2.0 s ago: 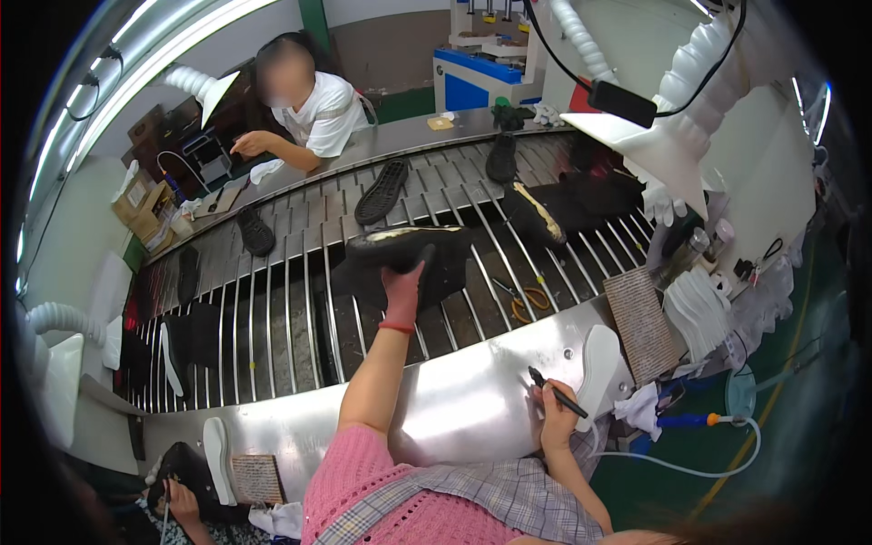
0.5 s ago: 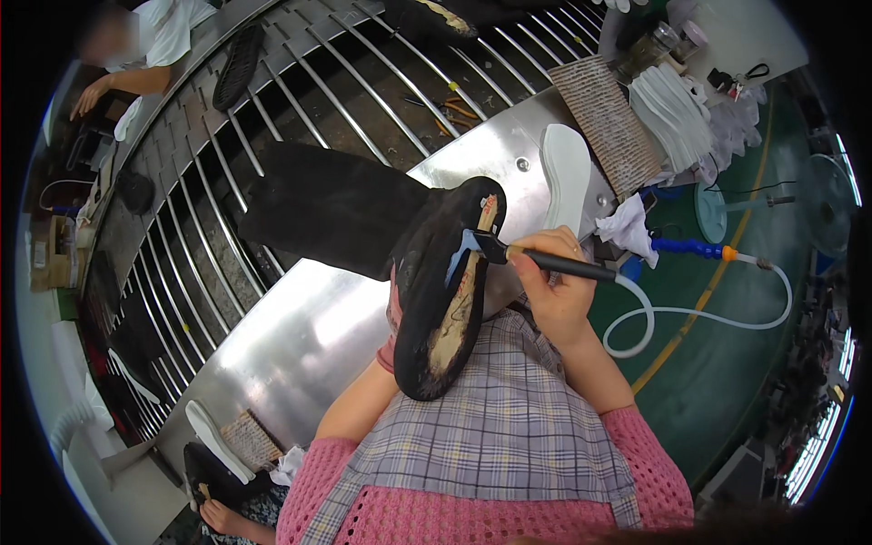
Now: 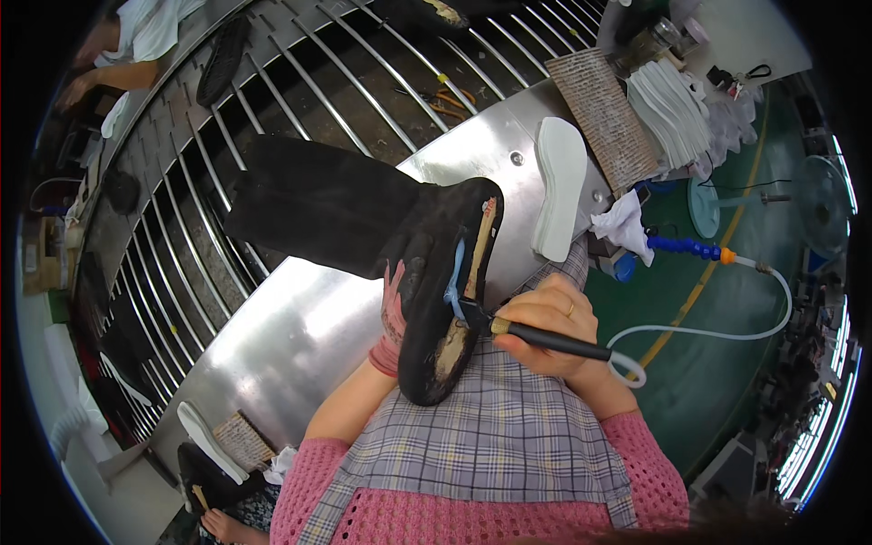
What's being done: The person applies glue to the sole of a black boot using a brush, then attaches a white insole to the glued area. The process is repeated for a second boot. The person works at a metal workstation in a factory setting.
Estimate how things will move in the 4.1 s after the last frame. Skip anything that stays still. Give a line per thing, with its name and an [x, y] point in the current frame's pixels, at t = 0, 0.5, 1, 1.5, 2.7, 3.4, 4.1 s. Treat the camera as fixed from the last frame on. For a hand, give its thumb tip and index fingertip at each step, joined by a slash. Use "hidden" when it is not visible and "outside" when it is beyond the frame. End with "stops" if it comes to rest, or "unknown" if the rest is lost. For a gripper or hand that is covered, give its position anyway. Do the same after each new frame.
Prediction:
tall black boot: [388, 245] [404, 242] [410, 235] [411, 234] [421, 229] [424, 227] [432, 217]
black glue brush with hose: [538, 335] [564, 221] [566, 209] [574, 212] [575, 235] [578, 267] [588, 250]
left hand: [451, 289]/[445, 255] [452, 299]/[446, 267] [458, 307]/[444, 273] [457, 302]/[446, 269] [451, 292]/[455, 260] [466, 295]/[464, 264] [487, 281]/[468, 238]
right hand: [493, 329]/[510, 309] [539, 223]/[533, 226] [531, 213]/[543, 204] [539, 220]/[547, 210] [538, 242]/[550, 228] [537, 278]/[551, 256] [559, 253]/[562, 242]

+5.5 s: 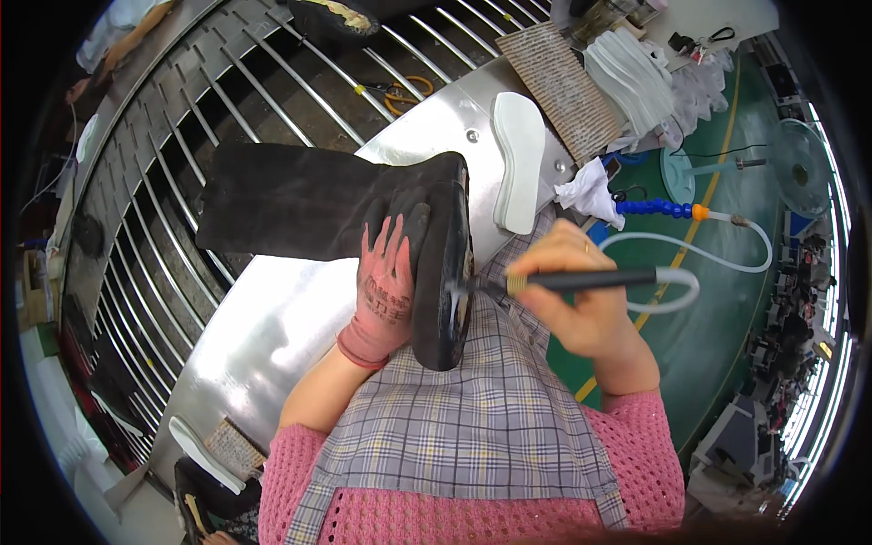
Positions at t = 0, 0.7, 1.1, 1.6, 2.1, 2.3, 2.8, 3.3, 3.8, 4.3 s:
tall black boot: [375, 218] [375, 206] [382, 201] [384, 195] [381, 187] [382, 178] [428, 146] [423, 101] [432, 91] [388, 122]
black glue brush with hose: [561, 281] [575, 326] [579, 245] [604, 284] [613, 291] [633, 222] [631, 212] [608, 71] [586, 88] [629, 118]
left hand: [439, 284]/[410, 232] [453, 268]/[419, 206] [453, 275]/[425, 212] [459, 260]/[429, 182] [467, 243]/[444, 159] [472, 227]/[459, 140] [471, 191]/[466, 120] [474, 144]/[470, 104] [468, 128]/[463, 88] [408, 148]/[376, 100]
right hand: [510, 296]/[516, 275] [517, 323]/[532, 299] [528, 261]/[540, 241] [544, 300]/[556, 270] [553, 292]/[567, 264] [559, 237]/[581, 210] [564, 210]/[577, 178] [541, 70]/[547, 44] [542, 95]/[540, 71] [612, 116]/[606, 105]

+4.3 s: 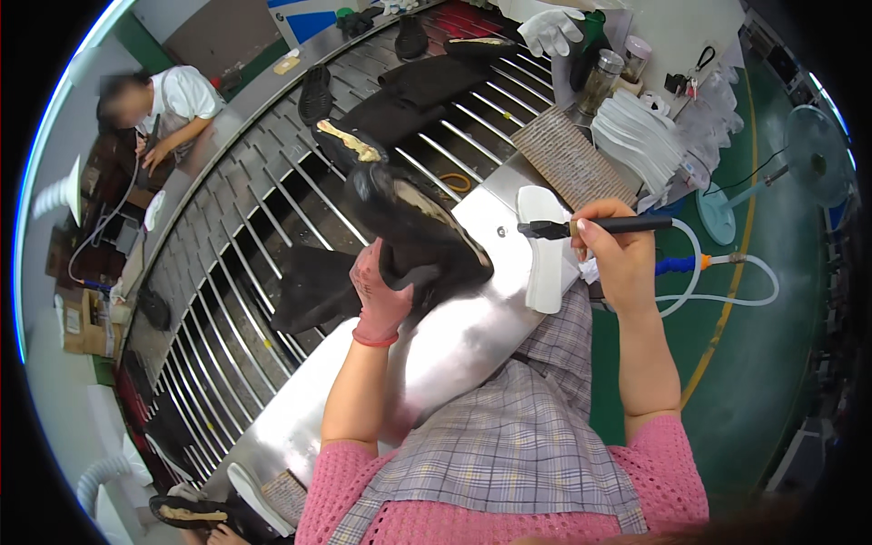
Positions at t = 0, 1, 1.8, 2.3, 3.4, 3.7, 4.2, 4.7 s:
tall black boot: [402, 252] [452, 340] [464, 347] [473, 333] [474, 325] [471, 317] [469, 311] [472, 310]
black glue brush with hose: [597, 225] [609, 238] [638, 282] [619, 238] [627, 315] [627, 289] [626, 306] [624, 316]
left hand: [422, 272]/[389, 234] [452, 301]/[473, 286] [478, 318]/[479, 298] [474, 290]/[498, 277] [489, 283]/[507, 277] [487, 268]/[508, 276] [479, 251]/[503, 245] [479, 251]/[499, 247]
right hand: [578, 228]/[574, 216] [566, 266]/[578, 239] [578, 294]/[598, 269] [587, 256]/[588, 242] [585, 336]/[595, 318] [580, 303]/[596, 274] [588, 333]/[597, 312] [583, 316]/[599, 295]

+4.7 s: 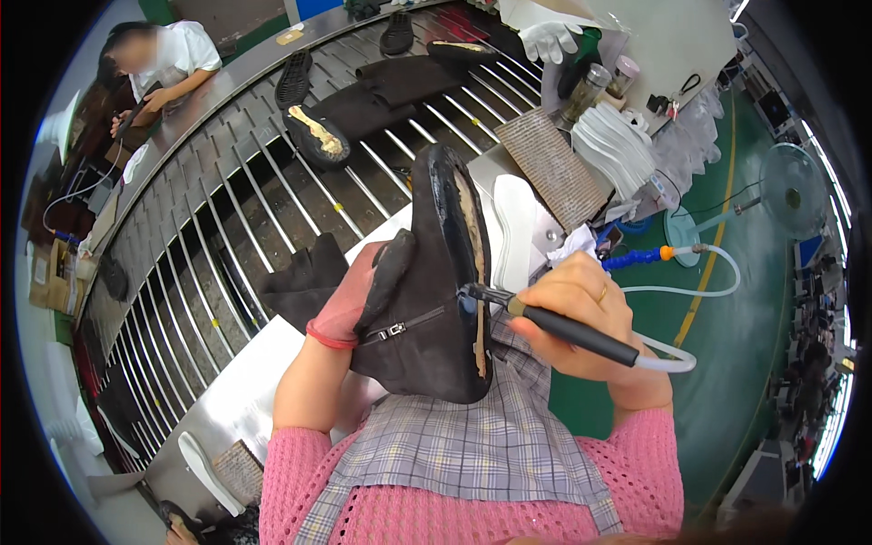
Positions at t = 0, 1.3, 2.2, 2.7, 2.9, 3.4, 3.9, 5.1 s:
tall black boot: [409, 307] [442, 315] [445, 310] [441, 308] [448, 309] [457, 303] [456, 306] hidden
black glue brush with hose: [556, 324] [588, 296] [602, 335] [580, 322] [604, 326] [607, 304] [596, 291] [541, 227]
left hand: [420, 248]/[443, 248] [433, 247]/[461, 248] [429, 239]/[469, 244] [419, 236]/[463, 235] [427, 235]/[469, 237] [445, 236]/[483, 242] [436, 238]/[478, 241] unknown
right hand: [514, 321]/[529, 300] [546, 311]/[554, 291] [563, 356]/[566, 338] [537, 342]/[553, 315] [558, 344]/[567, 318] [571, 329]/[572, 314] [559, 325]/[572, 309] [531, 267]/[519, 258]

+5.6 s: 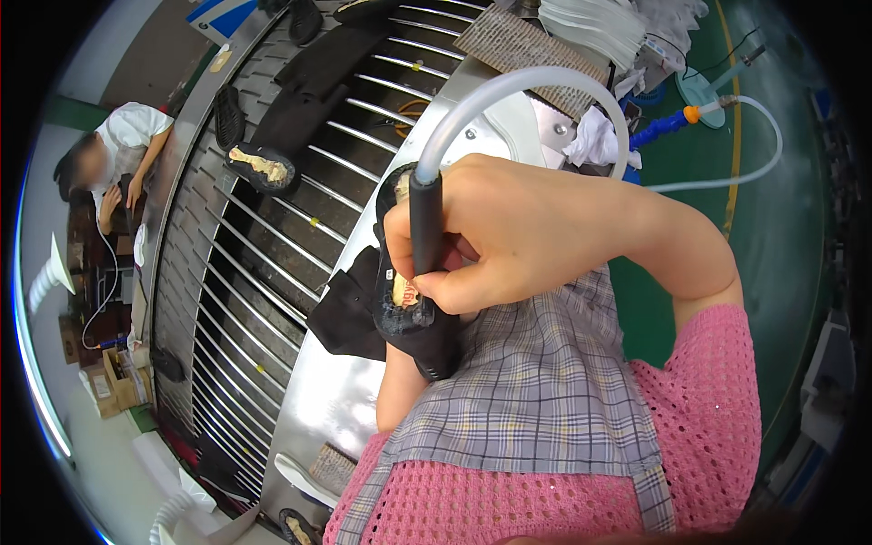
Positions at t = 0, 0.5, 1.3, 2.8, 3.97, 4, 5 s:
black glue brush with hose: [425, 232] [414, 199] [471, 136] [542, 138] [558, 68] stops
right hand: [441, 283]/[428, 269] [433, 261]/[423, 247] [449, 173]/[448, 159] [496, 156]/[499, 144] [544, 63]/[542, 73] stops

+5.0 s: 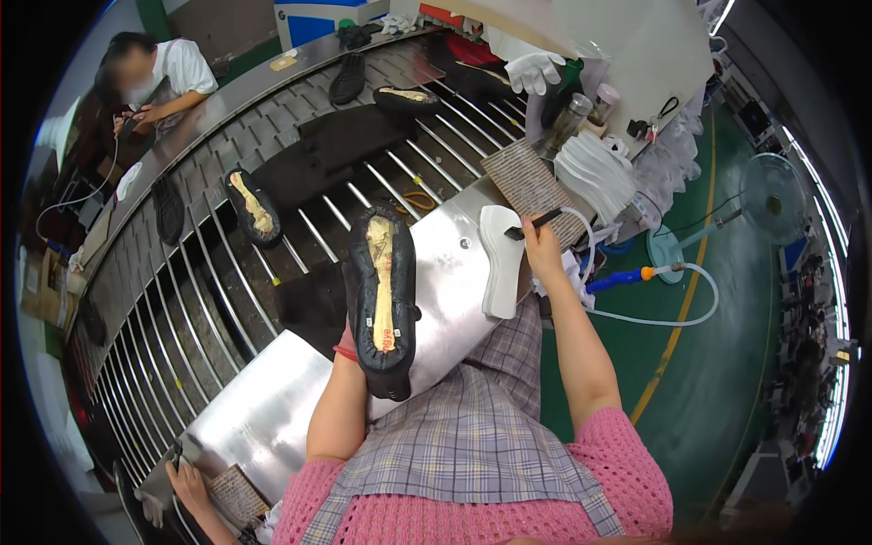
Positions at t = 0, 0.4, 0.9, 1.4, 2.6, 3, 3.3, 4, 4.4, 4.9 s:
tall black boot: [371, 302] [371, 302] [376, 298] [399, 270] [418, 285] [402, 260] [289, 169] [49, 268] [89, 251] [166, 311]
black glue brush with hose: [534, 223] [536, 220] [549, 240] [630, 287] [552, 205] [541, 365] [640, 287] [599, 236] [597, 235] [585, 247]
white insole: [503, 256] [503, 256] [509, 258] [585, 381] [461, 282] [436, 245] [225, 96] hidden hidden [115, 323]
left hand: [370, 287]/[398, 285] [372, 281]/[401, 280] [371, 278]/[403, 276] [364, 233]/[414, 222] [392, 236]/[443, 228] [368, 225]/[415, 216] [201, 201]/[232, 147] unknown
right hand: [523, 220]/[524, 225] [526, 215]/[524, 223] [533, 244]/[527, 240] [656, 300]/[604, 270] [514, 209]/[521, 206] [511, 366]/[520, 350] [629, 293]/[621, 269] [590, 229]/[583, 224] [582, 230]/[577, 222] [573, 240]/[567, 238]

